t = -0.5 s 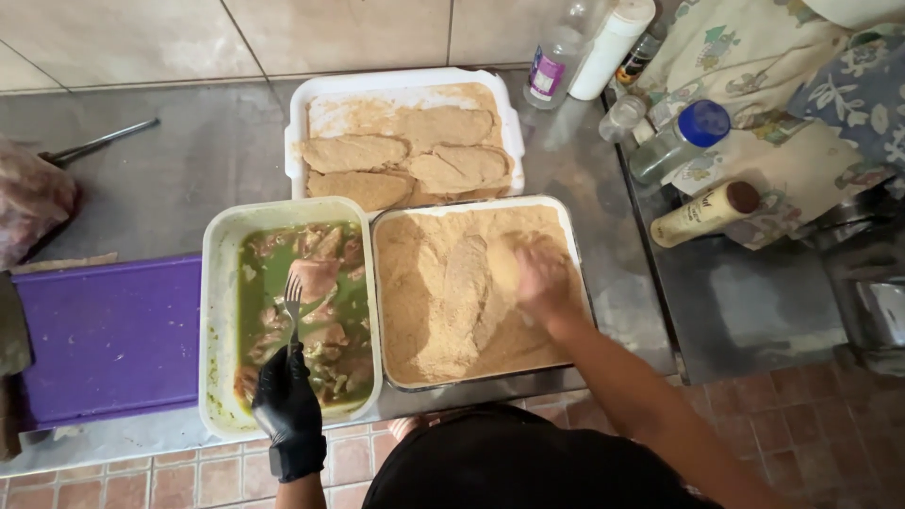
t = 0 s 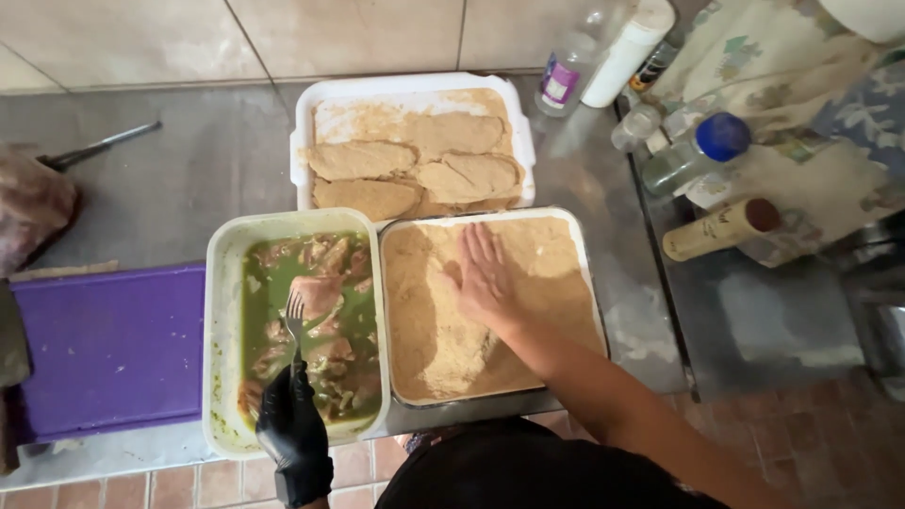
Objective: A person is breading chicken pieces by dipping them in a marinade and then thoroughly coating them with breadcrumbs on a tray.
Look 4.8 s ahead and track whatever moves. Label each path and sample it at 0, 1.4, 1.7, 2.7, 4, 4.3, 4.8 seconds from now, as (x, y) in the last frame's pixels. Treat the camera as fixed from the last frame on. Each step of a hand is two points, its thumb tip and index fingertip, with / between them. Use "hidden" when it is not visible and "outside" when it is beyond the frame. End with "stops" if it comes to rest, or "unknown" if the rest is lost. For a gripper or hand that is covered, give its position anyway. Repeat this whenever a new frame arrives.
breaded chicken cutlet: (467, 304) (481, 299) (463, 313) (463, 313) (497, 308) (474, 298) (490, 293)
right hand: (442, 268)/(459, 230) (498, 289)/(509, 279) (472, 376)/(469, 308) (432, 278)/(449, 229) (508, 298)/(512, 300) (427, 348)/(406, 300) (480, 281)/(480, 274)

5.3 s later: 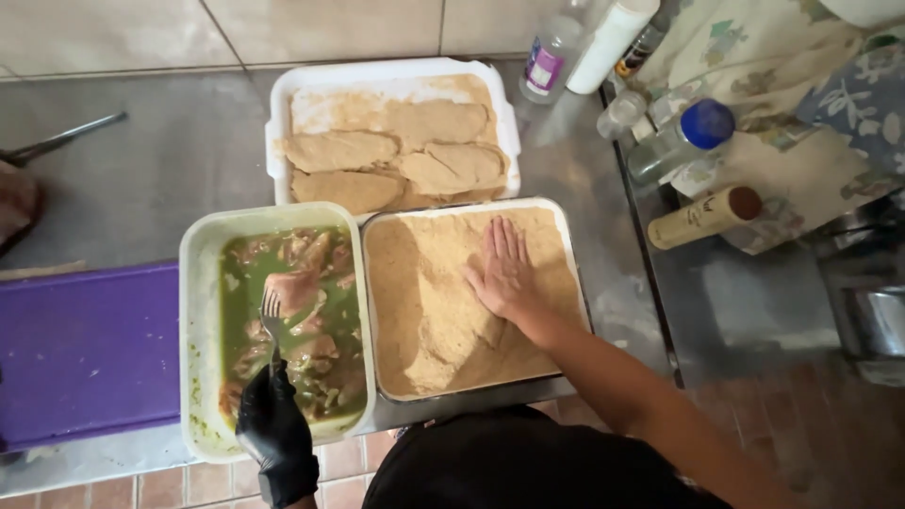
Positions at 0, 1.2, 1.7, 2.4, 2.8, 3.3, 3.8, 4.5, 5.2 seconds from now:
metal fork: (273, 327) (276, 328) (268, 326) (260, 329) (287, 320) (425, 319) (447, 300) (418, 358) (316, 379)
breaded chicken cutlet: (488, 283) (490, 297) (405, 154) (453, 168) stops
raw pink chicken piece: (293, 291) (295, 291) (285, 288) (275, 291) (309, 282) (464, 285) (471, 288) (462, 294) (451, 307)
left hand: (277, 368)/(274, 364) (280, 371)/(273, 365) (276, 369)/(271, 361) (269, 373)/(264, 364) (289, 369)/(289, 356) (411, 339)/(412, 346) (423, 338)/(434, 303) (387, 408)/(402, 370) (316, 428)/(307, 395)
right hand: (462, 267)/(488, 224) (494, 283)/(519, 278) (385, 134)/(399, 133) (394, 168)/(394, 164) (433, 365)/(423, 309) (523, 278)/(530, 259) (483, 250)/(488, 248) (455, 303)/(470, 299) (486, 342)/(484, 338)

